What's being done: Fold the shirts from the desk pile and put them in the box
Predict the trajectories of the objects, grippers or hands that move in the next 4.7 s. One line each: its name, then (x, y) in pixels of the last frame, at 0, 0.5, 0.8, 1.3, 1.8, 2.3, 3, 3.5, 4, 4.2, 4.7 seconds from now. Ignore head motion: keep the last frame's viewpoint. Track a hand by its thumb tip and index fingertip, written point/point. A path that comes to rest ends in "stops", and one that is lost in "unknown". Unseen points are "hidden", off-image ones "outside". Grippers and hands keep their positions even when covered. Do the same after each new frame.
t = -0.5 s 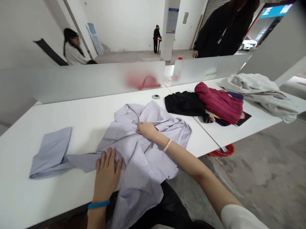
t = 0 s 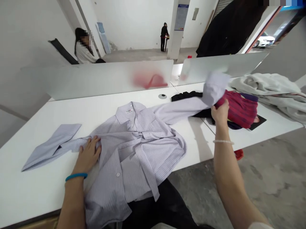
lavender striped button-up shirt: (136, 149) (135, 151) (136, 152) (147, 162) (145, 147) (139, 146) (135, 140) stops
left hand: (99, 146)/(100, 140) (84, 210)/(93, 200) (100, 207)/(101, 204) (118, 163)/(121, 157) (132, 128)/(131, 121) (125, 116)/(124, 111) (116, 106)/(118, 104) (117, 105)/(121, 104) (119, 106)/(123, 105) (119, 106)/(123, 105) (121, 106)/(120, 103)
right hand: (214, 103)/(214, 99) (160, 162)/(157, 159) (152, 176)/(156, 178) (203, 201)/(212, 211) (197, 198)/(192, 198) (154, 153)/(150, 142) (144, 135)/(142, 128) (140, 160)/(145, 155) (143, 165)/(147, 162) (146, 163)/(147, 162) (150, 163)/(151, 161)

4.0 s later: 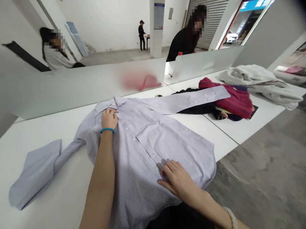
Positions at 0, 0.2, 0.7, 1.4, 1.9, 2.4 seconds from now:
lavender striped button-up shirt: (143, 153) (144, 152) (143, 151) (145, 150) (149, 148) (145, 148)
left hand: (115, 115)/(119, 113) (115, 115)/(118, 113) (117, 115)/(115, 110) (118, 116)/(118, 117) (123, 112)/(119, 113) (114, 106)/(112, 108)
right hand: (160, 180)/(164, 175) (162, 177)/(163, 175) (166, 175)/(166, 172) (174, 163)/(174, 166) (188, 161)/(190, 168) (191, 188)/(191, 191)

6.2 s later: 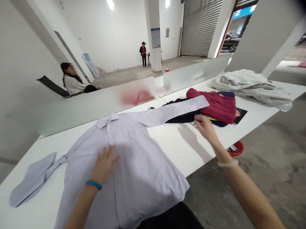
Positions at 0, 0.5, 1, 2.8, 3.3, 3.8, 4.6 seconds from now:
lavender striped button-up shirt: (120, 165) (122, 164) (136, 161) (136, 162) (128, 162) (133, 163) (133, 159)
left hand: (117, 157)/(113, 147) (141, 178)/(135, 161) (125, 164)/(126, 160) unknown
right hand: (195, 121)/(195, 116) (206, 89)/(213, 91) (147, 111)/(146, 108) (111, 142)/(111, 136) (117, 117)/(109, 120) (115, 121)/(119, 114) (124, 120)/(123, 124)

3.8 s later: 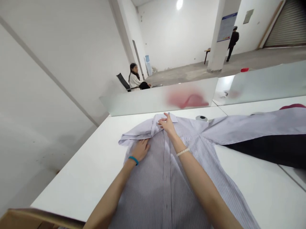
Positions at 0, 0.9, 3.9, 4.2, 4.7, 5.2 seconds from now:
left hand: (151, 145)/(151, 139) (156, 132)/(156, 130) (139, 138)/(138, 134) (139, 136)/(135, 133) (141, 141)/(140, 145) (151, 141)/(150, 135)
right hand: (160, 120)/(164, 113) (168, 121)/(164, 124) (185, 125)/(186, 124) (188, 121)/(189, 119) (188, 126)/(189, 125) (192, 127)/(192, 125)

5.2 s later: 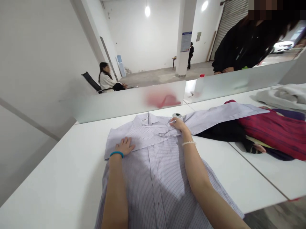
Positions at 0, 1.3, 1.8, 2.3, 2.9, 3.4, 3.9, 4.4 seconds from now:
left hand: (134, 145)/(131, 139) (170, 146)/(169, 137) (142, 129)/(150, 126) (144, 132)/(142, 127) (145, 131)/(147, 131) (111, 134)/(119, 131) unknown
right hand: (171, 124)/(171, 122) (220, 114)/(222, 111) (164, 115)/(159, 111) (162, 131)/(168, 133) (173, 131)/(171, 130) (179, 137)/(180, 134) (182, 137)/(181, 133) (187, 136)/(185, 132)

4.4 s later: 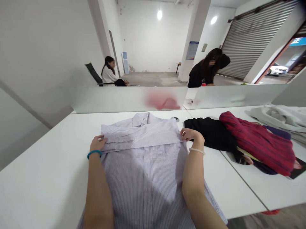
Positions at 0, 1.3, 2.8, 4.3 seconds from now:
lavender striped button-up shirt: (146, 167) (146, 168) (145, 166) (148, 194)
left hand: (107, 138)/(104, 136) (127, 134)/(122, 130) (122, 132)/(121, 127) unknown
right hand: (183, 140)/(181, 136) (166, 127)/(167, 123) (201, 175)/(193, 163) outside

